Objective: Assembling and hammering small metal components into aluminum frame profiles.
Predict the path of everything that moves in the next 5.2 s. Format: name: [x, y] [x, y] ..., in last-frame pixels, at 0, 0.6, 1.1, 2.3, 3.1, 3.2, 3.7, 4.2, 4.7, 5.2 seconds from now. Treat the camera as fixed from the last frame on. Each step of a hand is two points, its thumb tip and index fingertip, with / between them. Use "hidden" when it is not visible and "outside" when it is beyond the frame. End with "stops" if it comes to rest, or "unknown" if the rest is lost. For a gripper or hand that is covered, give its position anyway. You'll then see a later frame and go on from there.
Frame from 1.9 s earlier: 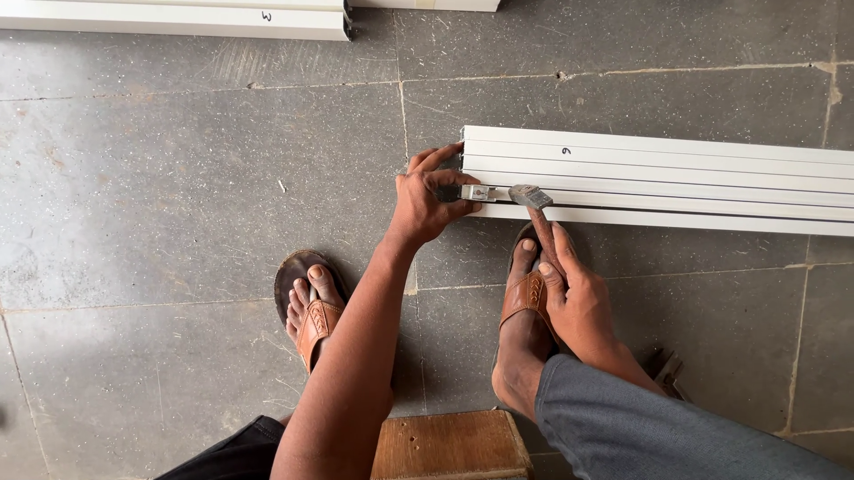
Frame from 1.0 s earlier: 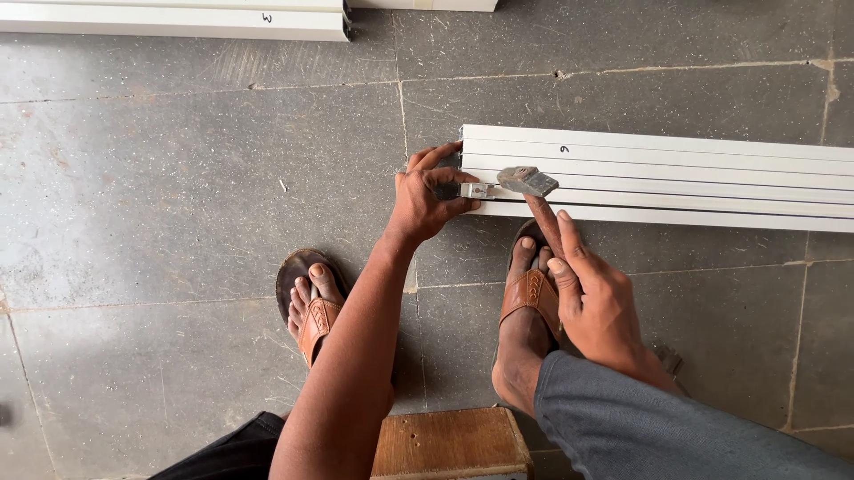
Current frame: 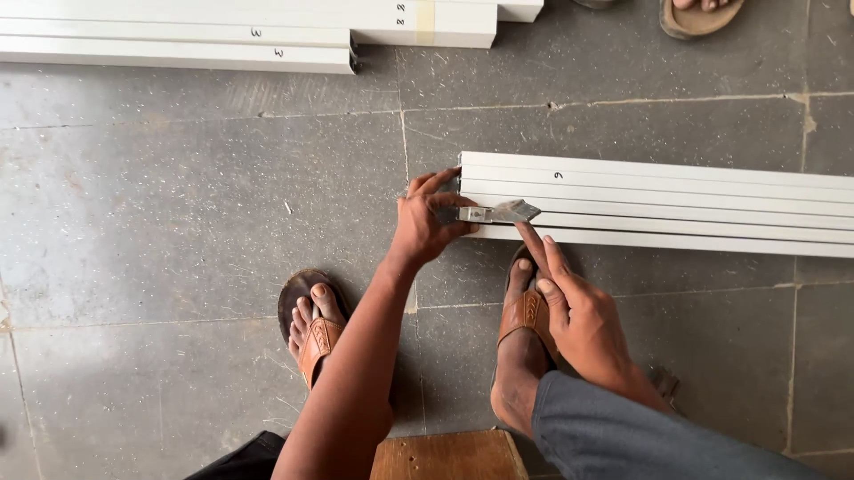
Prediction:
wooden-handled hammer: [532, 241] [533, 245] [533, 247] [538, 227] [536, 225] [535, 227] [536, 228] [534, 227] [534, 225] [523, 219]
small metal jig block: [475, 213] [475, 198] [476, 196] [475, 195] [475, 201] [473, 200] [478, 185] stops
left hand: [476, 232]/[474, 205] [480, 217]/[474, 187] [480, 218]/[475, 191] [480, 218]/[474, 192] [479, 222]/[475, 193] [483, 220]/[479, 189] [481, 206]/[474, 179] stops
right hand: [540, 281]/[547, 237] [539, 283]/[547, 241] [540, 285]/[547, 242] [550, 270]/[557, 229] [544, 263]/[552, 220] [544, 263]/[551, 221] [543, 265]/[551, 222] [540, 265]/[550, 223] [541, 263]/[550, 222] [534, 257]/[541, 212]

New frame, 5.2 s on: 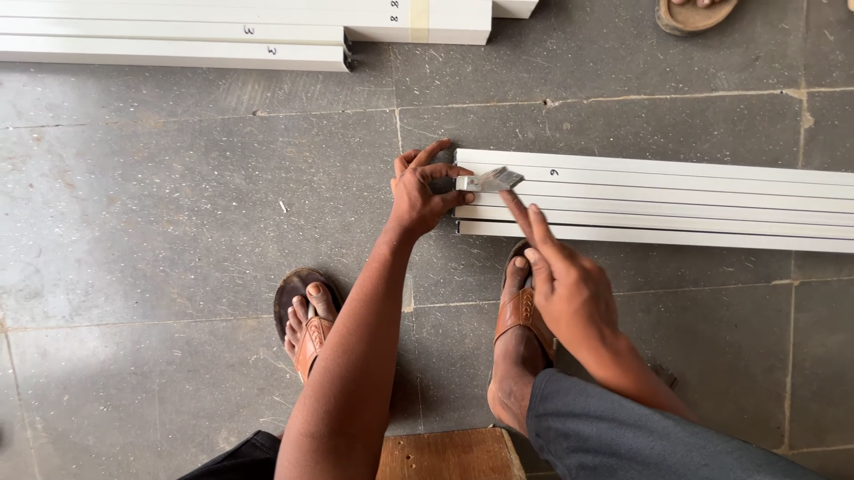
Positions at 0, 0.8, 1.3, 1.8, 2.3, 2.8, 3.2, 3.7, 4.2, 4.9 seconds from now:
wooden-handled hammer: [519, 213] [536, 210] [536, 214] [538, 213] [537, 213] [538, 213] [553, 197] [544, 186] [538, 199] [535, 202]
small metal jig block: [470, 183] [471, 184] [470, 164] [472, 166] [471, 162] [473, 163] [472, 163] [473, 164] [467, 166] [463, 154]
left hand: [475, 203]/[469, 178] [474, 205]/[467, 177] [472, 184]/[467, 154] [468, 185]/[469, 158] [471, 184]/[468, 158] [471, 184]/[469, 158] [472, 183]/[469, 158] [471, 184]/[468, 157] [470, 181]/[466, 154] [462, 168]/[469, 141]
right hand: [531, 252]/[538, 206] [545, 248]/[553, 204] [543, 252]/[553, 209] [543, 251]/[553, 207] [542, 251]/[554, 209] [542, 250]/[555, 209] [552, 238]/[568, 195] [541, 227]/[553, 181] [545, 240]/[554, 196] [542, 245]/[553, 199]

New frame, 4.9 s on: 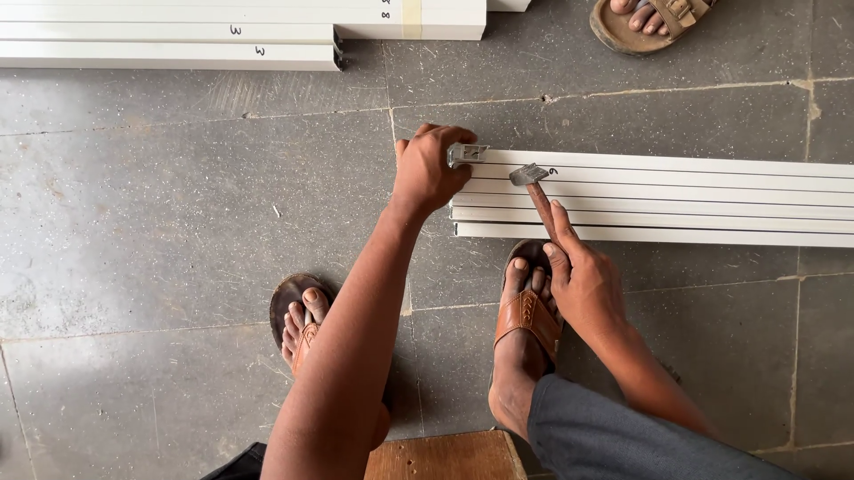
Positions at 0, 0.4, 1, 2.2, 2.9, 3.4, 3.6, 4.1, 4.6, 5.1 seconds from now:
wooden-handled hammer: [540, 204] [540, 203] [545, 202] [557, 186] [663, 337] [701, 324] stops
small metal jig block: [466, 153] [465, 154] [465, 152] [465, 152] [386, 198] [377, 194] stops
bundle of white aluminum profiles marked 6: [653, 199] [653, 199] [653, 199] [653, 199] [653, 199] [684, 205] [684, 201] [692, 195] stops
left hand: [465, 168]/[472, 140] [470, 165]/[475, 145] [469, 167]/[473, 146] [472, 166]/[475, 145] [396, 208]/[377, 187] [495, 250]/[454, 195] [486, 249]/[453, 194] [484, 246]/[458, 195] [483, 240]/[460, 188] [488, 236]/[451, 140]
right hand: [547, 247]/[558, 200] [546, 247]/[559, 201] [546, 243]/[559, 197] [545, 222]/[552, 170] [652, 329]/[655, 336] [604, 251]/[627, 209] [603, 244]/[628, 201] [603, 245]/[633, 198] [606, 247]/[642, 184] [630, 247]/[681, 148]

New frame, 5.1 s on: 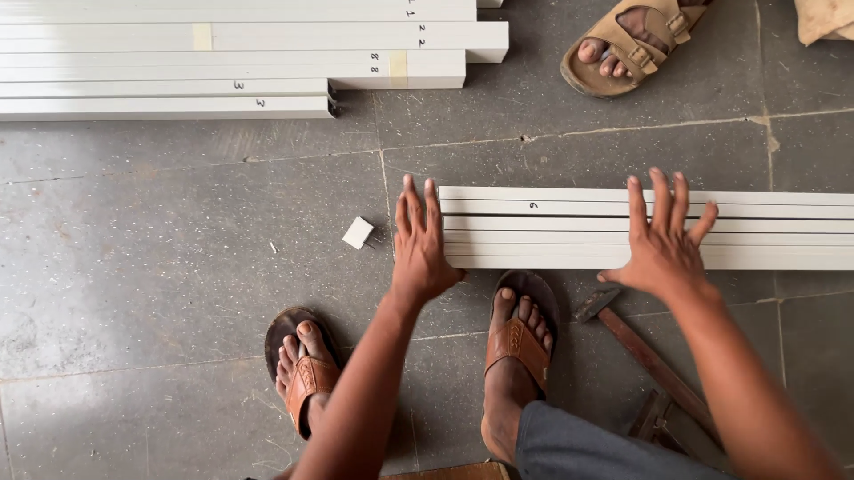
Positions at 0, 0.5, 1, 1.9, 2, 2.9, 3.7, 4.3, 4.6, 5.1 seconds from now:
small metal jig block: [358, 232] [358, 232] [358, 232] [358, 232] [358, 232] [358, 232] [358, 232] [354, 244] [449, 274] [447, 278]
bundle of white aluminum profiles marked 6: [647, 229] [646, 228] [594, 249] [620, 231] [618, 228] [630, 227] [620, 231] [632, 233] stops
left hand: [466, 273]/[427, 187] [477, 258]/[521, 203] [484, 282]/[535, 269] [466, 258]/[509, 174] [460, 257]/[496, 170] [425, 214]/[385, 178] [443, 234]/[424, 204] [366, 249]/[348, 237] [456, 280]/[454, 261] [451, 285]/[449, 267]
right hand: [604, 280]/[640, 188] [623, 285]/[617, 190] [633, 257]/[563, 241] [572, 266]/[594, 185] [583, 287]/[598, 185] [617, 265]/[586, 184] [559, 289]/[550, 188] [542, 289]/[545, 197] stops

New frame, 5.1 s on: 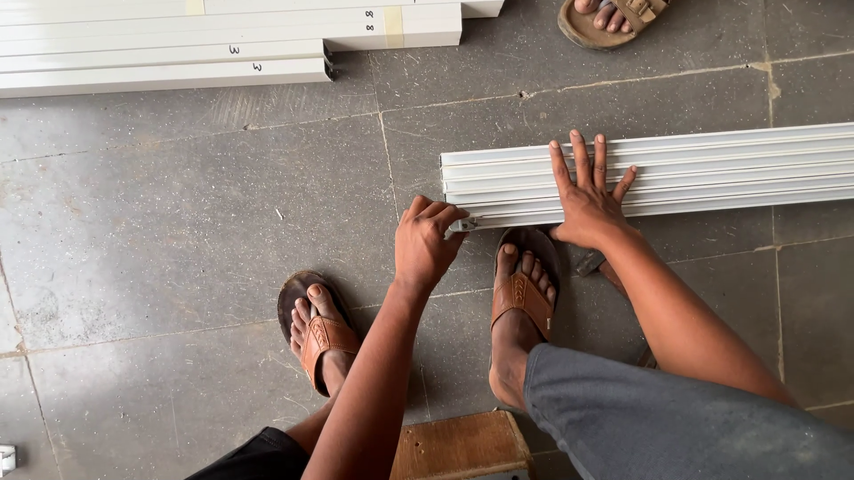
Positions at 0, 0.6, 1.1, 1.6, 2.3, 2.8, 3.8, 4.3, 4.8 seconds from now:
wooden-handled hammer: [612, 277] [612, 277] [612, 277] [613, 279] [518, 243] [521, 245] [532, 228] [532, 228] [545, 248]
small metal jig block: [463, 224] [463, 225] [463, 226] [463, 228] [463, 223] [463, 224] [466, 206] [461, 208] [460, 210]
left hand: [465, 235]/[463, 216] [459, 235]/[462, 219] [462, 235]/[465, 218] [460, 237]/[464, 218] [461, 234]/[466, 215] [461, 235]/[465, 215] [467, 217]/[466, 197] stops
right hand: [556, 238]/[556, 145] [554, 239]/[554, 145] [583, 262]/[626, 220] [606, 299]/[615, 282] [528, 287]/[521, 244] [520, 283]/[517, 242] [541, 278]/[540, 229] [540, 278]/[540, 230] [547, 284]/[559, 234]

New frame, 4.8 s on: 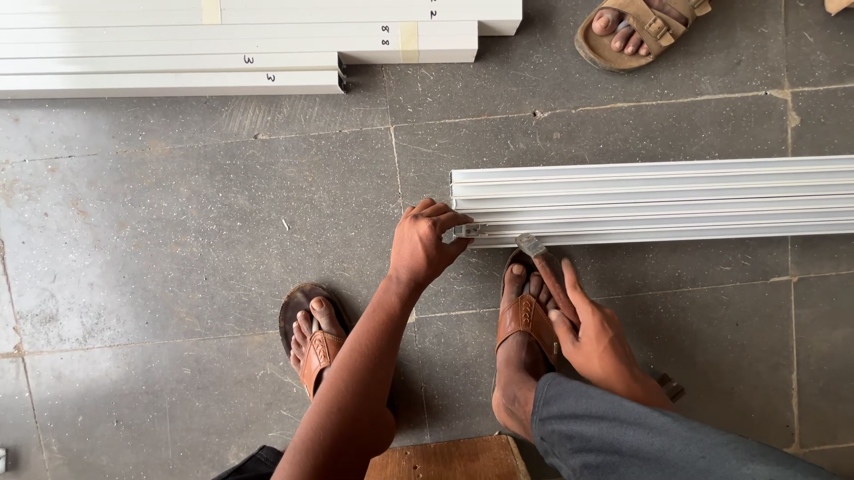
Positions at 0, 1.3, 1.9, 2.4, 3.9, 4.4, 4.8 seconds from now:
wooden-handled hammer: [551, 281] [540, 259] [538, 257] [539, 255] [538, 258] [544, 254] [527, 244]
small metal jig block: [466, 232] [475, 241] [468, 202] [467, 220] stops
left hand: [469, 240]/[467, 222] [471, 250]/[472, 230] [473, 214]/[467, 192] [470, 231]/[471, 209] stops
right hand: [552, 312]/[565, 260] [551, 298]/[554, 251] [549, 302]/[553, 254] [550, 301]/[555, 253] [546, 300]/[553, 254] [548, 295]/[558, 248] [540, 290]/[542, 240]

